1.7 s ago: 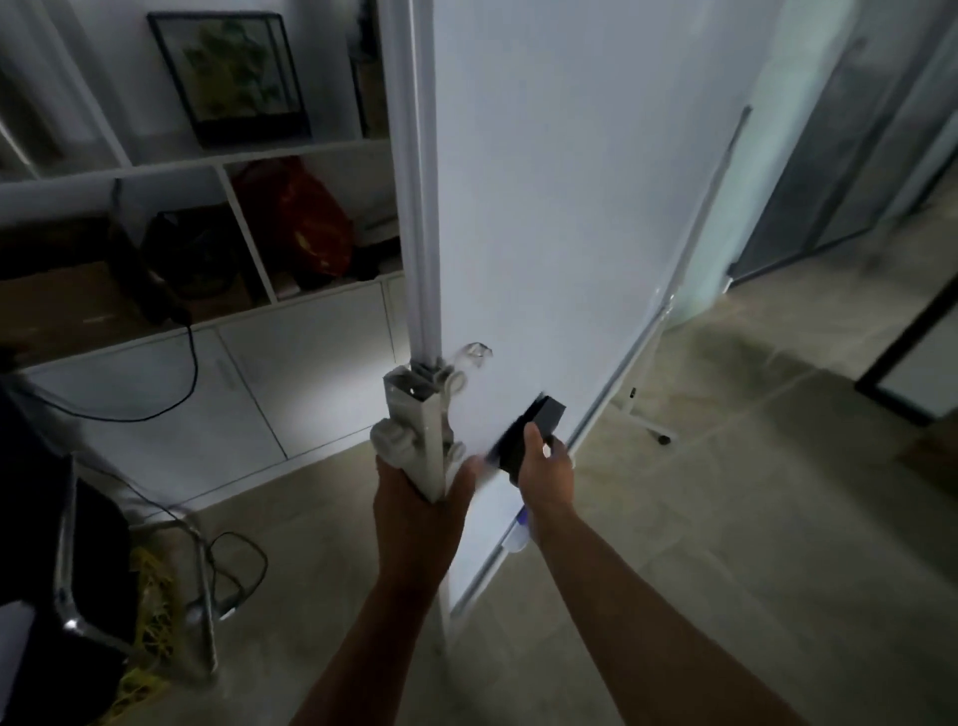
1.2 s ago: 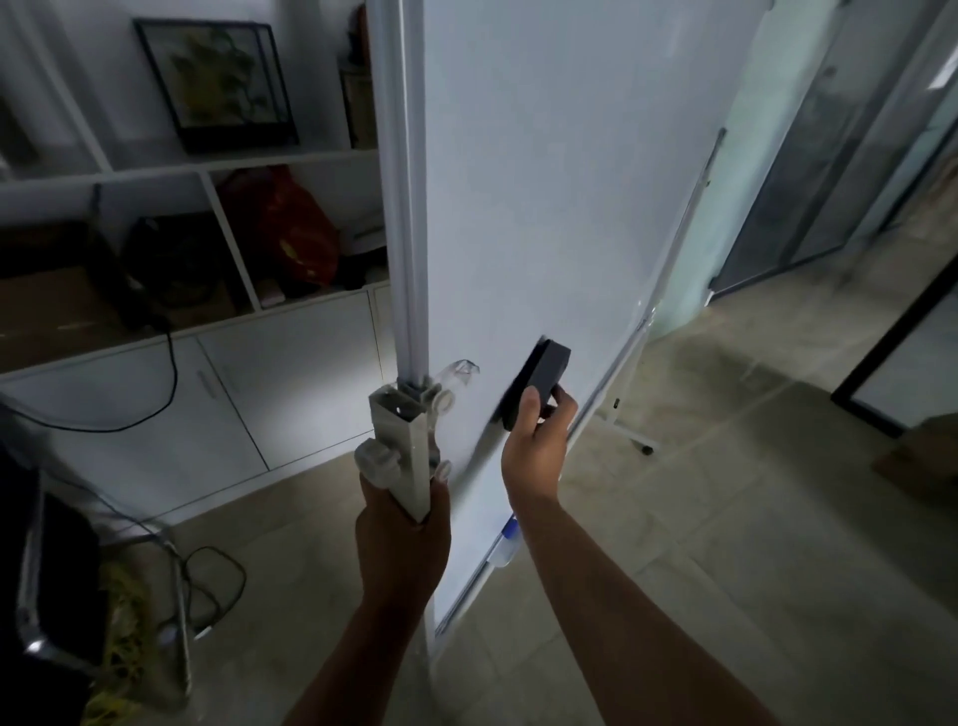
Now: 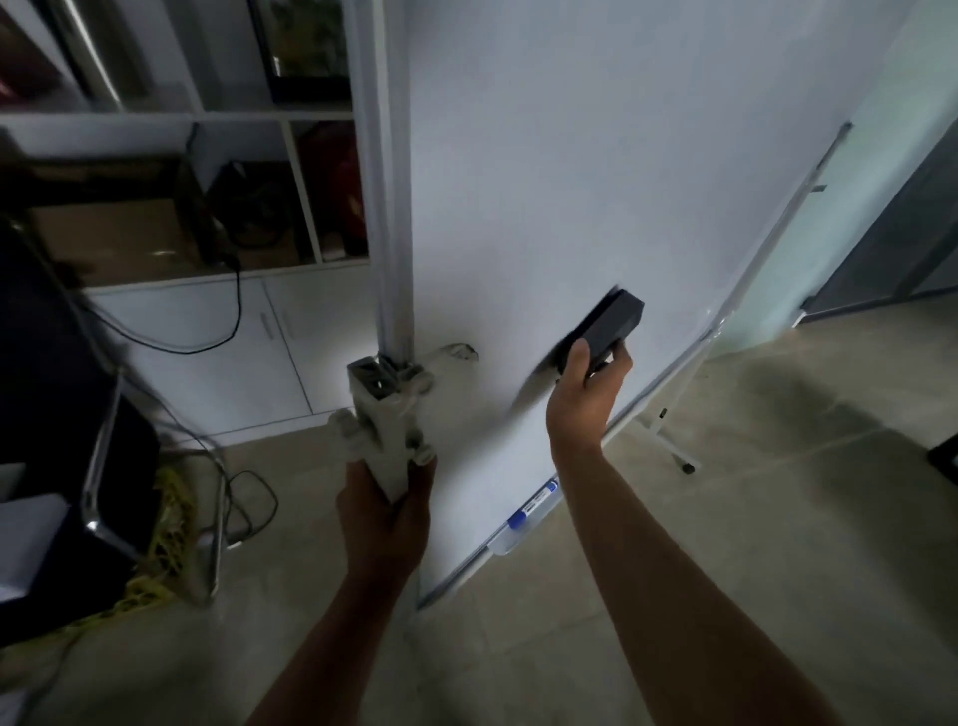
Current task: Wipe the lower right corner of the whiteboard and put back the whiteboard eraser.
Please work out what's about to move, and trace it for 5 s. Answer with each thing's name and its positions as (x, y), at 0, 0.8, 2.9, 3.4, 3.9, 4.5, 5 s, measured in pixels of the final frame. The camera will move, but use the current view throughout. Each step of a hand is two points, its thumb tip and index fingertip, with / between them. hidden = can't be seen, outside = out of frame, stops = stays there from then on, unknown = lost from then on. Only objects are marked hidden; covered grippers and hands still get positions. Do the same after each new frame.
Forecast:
black whiteboard eraser: (600, 332) (603, 423) (624, 326) (621, 368) (620, 361) (604, 364) (574, 380)
large whiteboard on a wheeled stand: (606, 210) (593, 225) (566, 225) stops
left hand: (426, 455)/(399, 449) (463, 573)/(463, 593) (600, 427)/(619, 427) (579, 404)/(586, 399) (566, 410)/(557, 403) (582, 470)/(567, 455) (530, 538)/(529, 500)
right hand: (581, 350)/(602, 347) (592, 421)/(598, 434) (610, 346)/(630, 331) (611, 366)/(618, 371) (613, 361)/(619, 372) (587, 383)/(596, 378) (555, 402)/(570, 390)

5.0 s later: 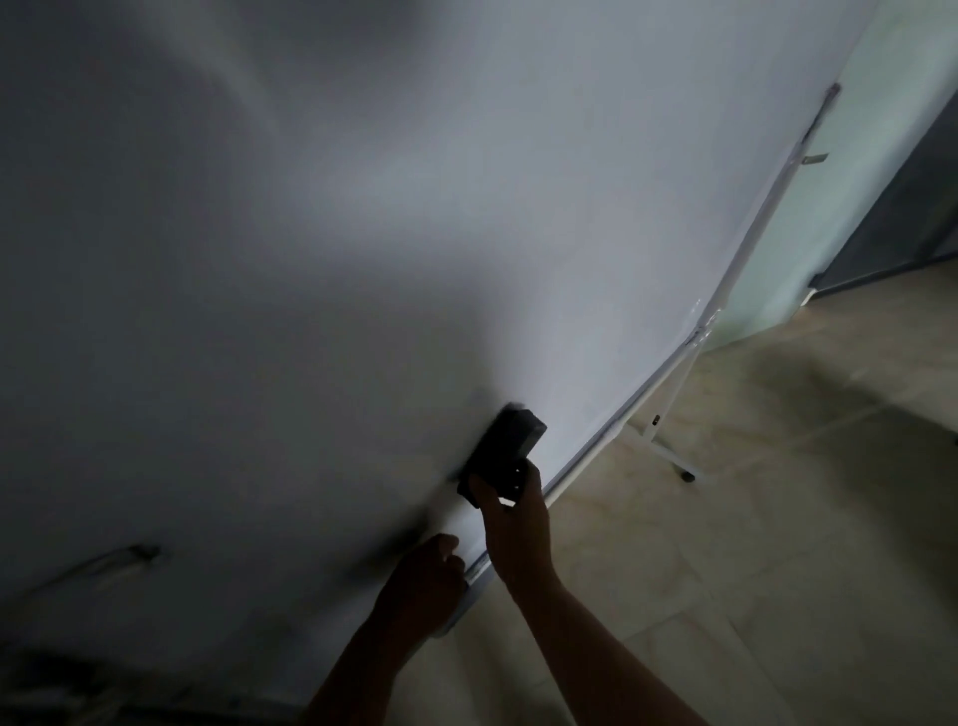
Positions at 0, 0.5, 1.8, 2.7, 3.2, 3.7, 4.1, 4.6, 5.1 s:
black whiteboard eraser: (503, 454) (473, 514) (563, 389) (607, 351) (622, 301) (626, 325) (643, 290) (638, 319) (658, 264)
left hand: (441, 684)/(438, 632) (411, 604)/(419, 570) (498, 503)/(480, 477) (565, 412)/(543, 383) (576, 402)/(561, 372) (587, 389)/(574, 360) (595, 385)/(583, 362) (604, 376)/(591, 355) (614, 371)/(600, 354)
right hand: (477, 487)/(500, 466) (445, 526)/(456, 523) (543, 395)/(583, 378) (597, 338)/(620, 339) (611, 318)/(645, 300) (620, 322)/(627, 320) (634, 296)/(656, 287) (633, 307)/(638, 309) (649, 278)/(665, 273)

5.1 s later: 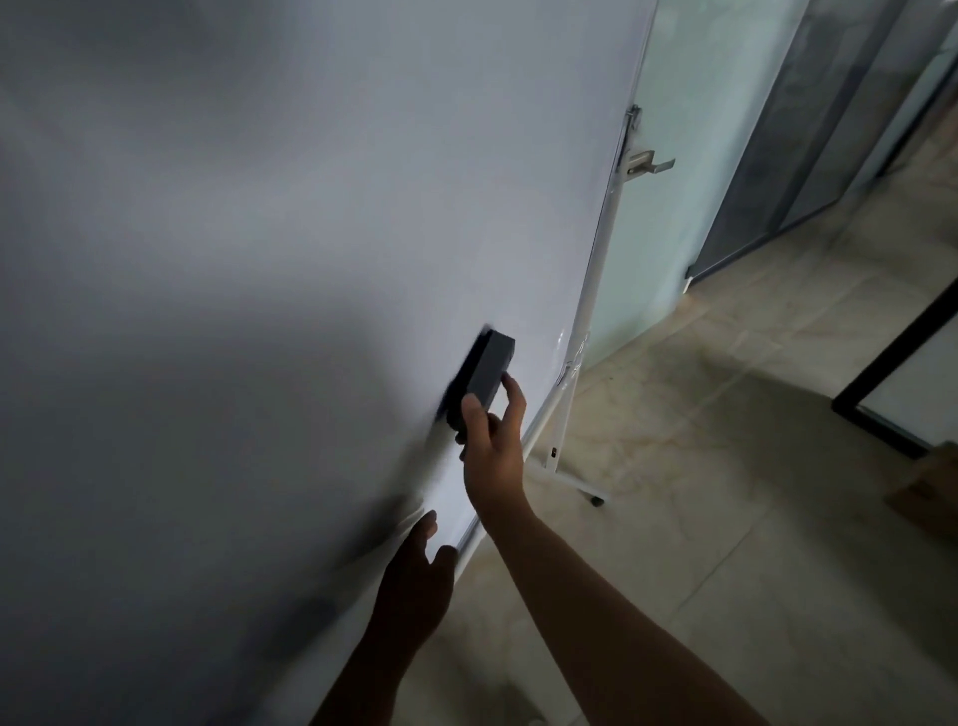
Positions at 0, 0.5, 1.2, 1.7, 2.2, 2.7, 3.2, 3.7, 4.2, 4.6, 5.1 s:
black whiteboard eraser: (481, 379) (488, 437) (452, 450) (467, 451) (494, 374) (506, 352) (490, 411) (468, 397) (415, 471) (324, 551) (275, 688)
left hand: (448, 538)/(434, 503) (456, 530)/(448, 498) (428, 636)/(413, 614) (424, 561)/(422, 517) (442, 518)/(431, 476) (450, 500)/(446, 465) (449, 500)/(443, 469) (422, 529)/(409, 503) (354, 611)/(342, 571) outside/(254, 702) outside
right hand: (470, 404)/(494, 384) (477, 437)/(492, 431) (429, 476)/(461, 455) (447, 453)/(477, 437) (482, 397)/(508, 376) (493, 370)/(515, 356) (479, 400)/(495, 401) (456, 420)/(479, 403) (399, 486)/(417, 472) (293, 599)/(348, 545) (236, 719)/(286, 655)

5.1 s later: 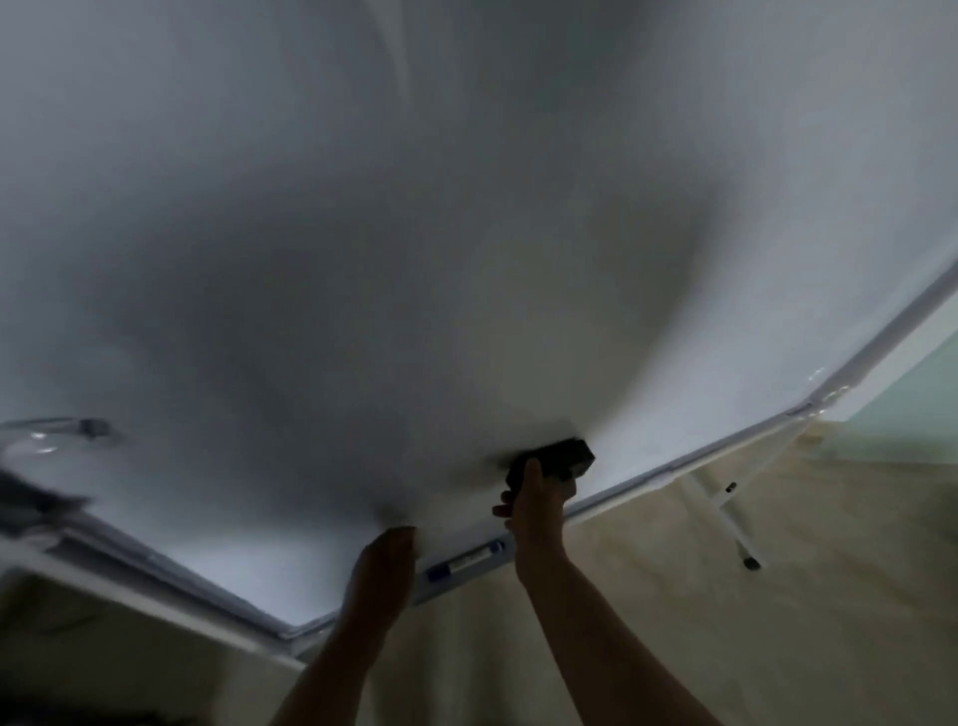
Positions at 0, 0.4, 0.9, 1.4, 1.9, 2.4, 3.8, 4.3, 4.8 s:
black whiteboard eraser: (551, 466) (498, 455) (352, 499) (284, 531) (281, 487) (136, 304) (501, 391) (432, 584) (382, 594)
large whiteboard on a wheeled stand: (524, 277) (524, 277) (524, 277) (522, 258) (497, 241) (448, 239) stops
right hand: (530, 462)/(559, 454) (465, 462)/(509, 465) (305, 506)/(365, 494) (243, 543)/(295, 530) (237, 475)/(315, 461) (83, 352)/(161, 278) (463, 422)/(529, 397) (430, 619)/(447, 590) (411, 601)/(404, 563)

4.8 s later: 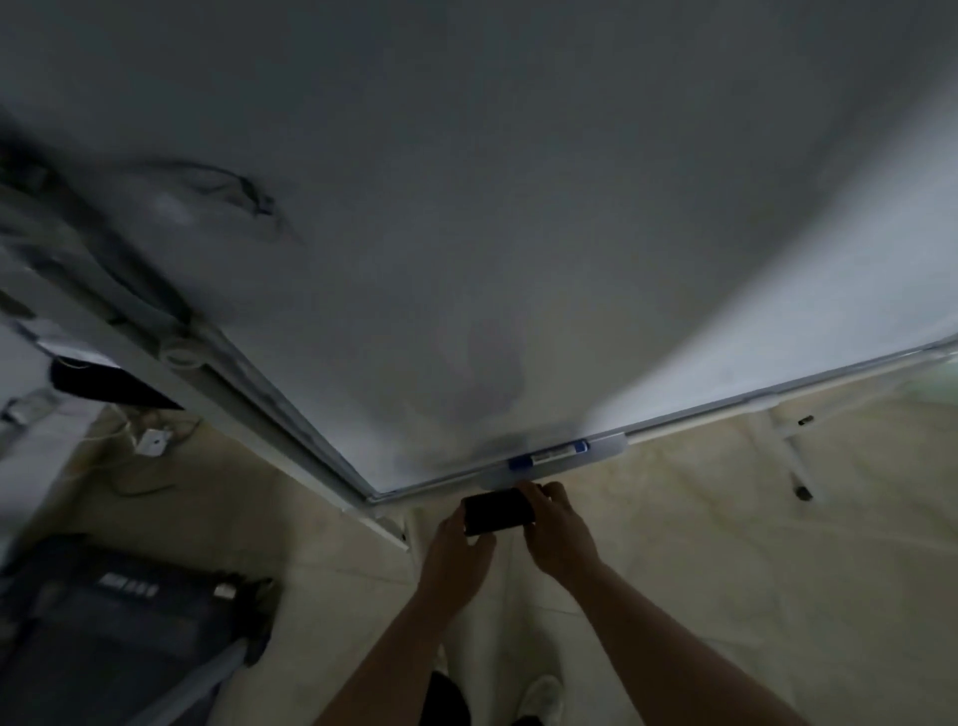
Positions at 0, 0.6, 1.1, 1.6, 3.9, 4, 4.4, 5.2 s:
black whiteboard eraser: (498, 510) (474, 493) (502, 484) (517, 407) stops
large whiteboard on a wheeled stand: (554, 135) (554, 135) (554, 135) (554, 135) outside outside outside outside
left hand: (484, 533)/(470, 502) (474, 503)/(465, 488) (513, 485)/(506, 477) (512, 497)/(495, 480) (297, 312)/(295, 302) (296, 313)/(299, 305) (314, 291)/(321, 281) (323, 239)/(331, 228)
right hand: (530, 520)/(517, 480) (494, 484)/(499, 466) (532, 478)/(530, 465) (546, 494)/(564, 473) (401, 288)/(408, 238) (403, 290)/(408, 248) (499, 347)/(504, 324) (338, 320)/(347, 303)

